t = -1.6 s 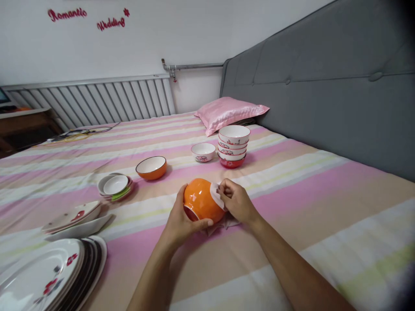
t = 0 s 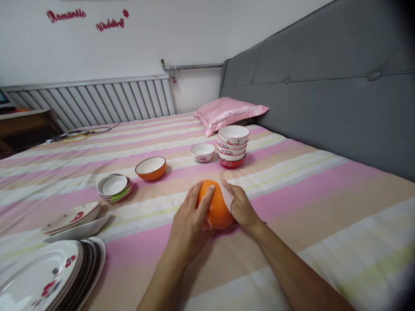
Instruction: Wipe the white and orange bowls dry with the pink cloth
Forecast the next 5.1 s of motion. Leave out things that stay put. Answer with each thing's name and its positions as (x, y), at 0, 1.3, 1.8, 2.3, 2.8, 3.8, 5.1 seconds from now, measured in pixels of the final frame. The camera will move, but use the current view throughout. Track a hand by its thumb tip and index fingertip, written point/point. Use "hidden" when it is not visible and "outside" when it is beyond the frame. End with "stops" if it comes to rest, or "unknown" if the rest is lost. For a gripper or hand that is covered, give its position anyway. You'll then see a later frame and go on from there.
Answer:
orange bowl with white interior: (215, 206) (209, 204) (212, 203) (211, 202) (210, 200) (206, 200) (208, 197)
pink cloth: (228, 198) (226, 198) (226, 196) (226, 195) (226, 194) (217, 199) (221, 218)
left hand: (212, 223)/(214, 187) (202, 198)/(204, 202) (205, 225)/(204, 185) (209, 224)/(200, 182) (217, 222)/(193, 184) (200, 195)/(198, 196) (204, 206)/(194, 185)
right hand: (220, 182)/(220, 197) (219, 184)/(221, 198) (221, 182)/(220, 195) (220, 182)/(220, 197) (222, 182)/(221, 195) (213, 189)/(212, 198) (221, 180)/(216, 188)

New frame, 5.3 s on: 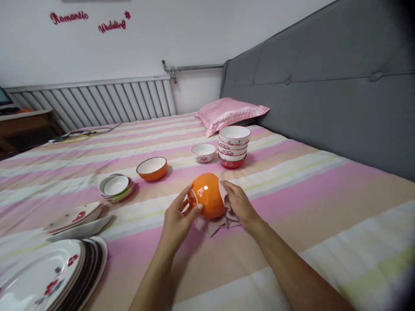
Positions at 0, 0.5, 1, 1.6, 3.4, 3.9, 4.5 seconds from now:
orange bowl with white interior: (207, 196) (203, 193) (210, 201) (202, 198) (187, 201) (185, 196) (179, 194)
pink cloth: (222, 218) (218, 219) (217, 218) (217, 217) (205, 205) (217, 198) (224, 199)
left hand: (203, 203)/(193, 184) (197, 198)/(186, 185) (200, 197)/(194, 193) (191, 194)/(190, 196) (179, 198)/(178, 200) (173, 197)/(174, 196) (163, 199)/(166, 189)

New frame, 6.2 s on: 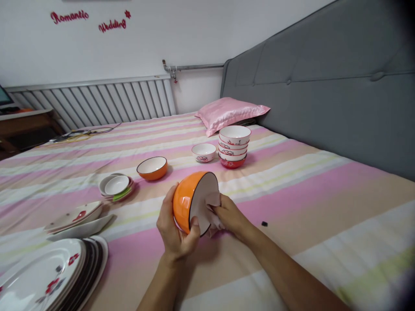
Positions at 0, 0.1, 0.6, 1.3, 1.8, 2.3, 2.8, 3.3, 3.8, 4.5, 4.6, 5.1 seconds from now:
orange bowl with white interior: (195, 202) (195, 202) (199, 208) (204, 216) (201, 212) (195, 207) (203, 202) (205, 213) (205, 211) (199, 204) stops
pink cloth: hidden (214, 212) (219, 208) (221, 208) (220, 205) (217, 214) (222, 212) (221, 200) (225, 195) (218, 208) (217, 208) (216, 218)
left hand: (196, 214)/(177, 186) (195, 214)/(177, 185) (195, 212)/(185, 184) (199, 217)/(198, 192) (199, 219)/(189, 188) (193, 223)/(174, 189) (202, 205)/(193, 184) (203, 219)/(202, 198) (202, 217)/(200, 194) (193, 215)/(185, 191) (194, 215)/(184, 190) (200, 218)/(183, 191)

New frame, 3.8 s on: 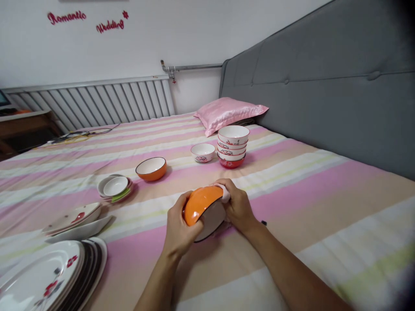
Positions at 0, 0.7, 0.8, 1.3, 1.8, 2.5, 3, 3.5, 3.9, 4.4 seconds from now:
orange bowl with white interior: (204, 211) (198, 204) (197, 204) (198, 202) (204, 201) (203, 204) (199, 204) (195, 202) (198, 199) (203, 202)
pink cloth: (224, 194) (217, 207) (217, 207) (215, 218) (221, 216) (220, 197) (221, 209) (217, 219) (217, 224) (221, 223)
left hand: (201, 217)/(199, 194) (192, 215)/(184, 191) (193, 215)/(183, 191) (198, 218)/(182, 191) (213, 213)/(193, 186) (205, 217)/(196, 192) (192, 211)/(187, 189) (185, 212)/(179, 189) (194, 206)/(179, 184) (209, 216)/(192, 182)
right hand: (218, 194)/(214, 186) (209, 197)/(204, 192) (207, 198)/(202, 194) (201, 206)/(197, 202) (218, 194)/(215, 184) (217, 200)/(212, 184) (217, 196)/(210, 191) (201, 201)/(198, 200) (202, 199)/(199, 200) (219, 193)/(215, 183)

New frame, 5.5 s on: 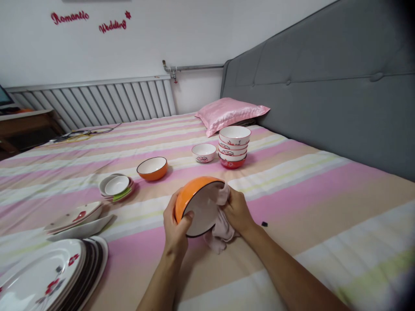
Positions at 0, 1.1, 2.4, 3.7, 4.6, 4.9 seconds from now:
orange bowl with white interior: (199, 206) (189, 199) (195, 201) (198, 202) (192, 199) (190, 199)
pink cloth: (221, 222) hidden (210, 232) (210, 238) (201, 236) (198, 235)
left hand: (191, 213)/(189, 190) (178, 196)/(178, 196) (190, 199)/(189, 203) (194, 200)/(190, 195) (190, 200)/(180, 192) (192, 198)/(180, 189)

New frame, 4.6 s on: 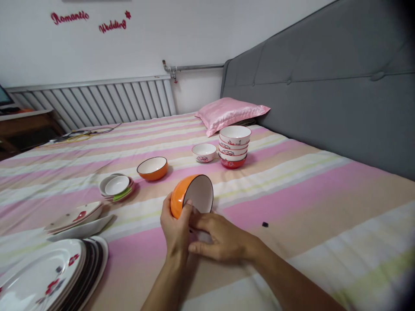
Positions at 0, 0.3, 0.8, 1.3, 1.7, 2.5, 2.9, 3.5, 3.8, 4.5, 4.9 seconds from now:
pink cloth: (201, 236) (198, 235) (196, 198) (200, 237) (194, 216) (199, 236) (200, 239) (196, 206) (198, 193) (200, 239) (211, 233)
right hand: (190, 250)/(175, 224) (195, 244)/(184, 207) (196, 233)/(190, 200) (193, 258)/(171, 214) (200, 237)/(184, 208) (196, 259)/(176, 213) (195, 277)/(174, 214) (205, 232)/(191, 201) (206, 228)/(197, 195) (203, 254)/(173, 224) (206, 229)/(189, 207)

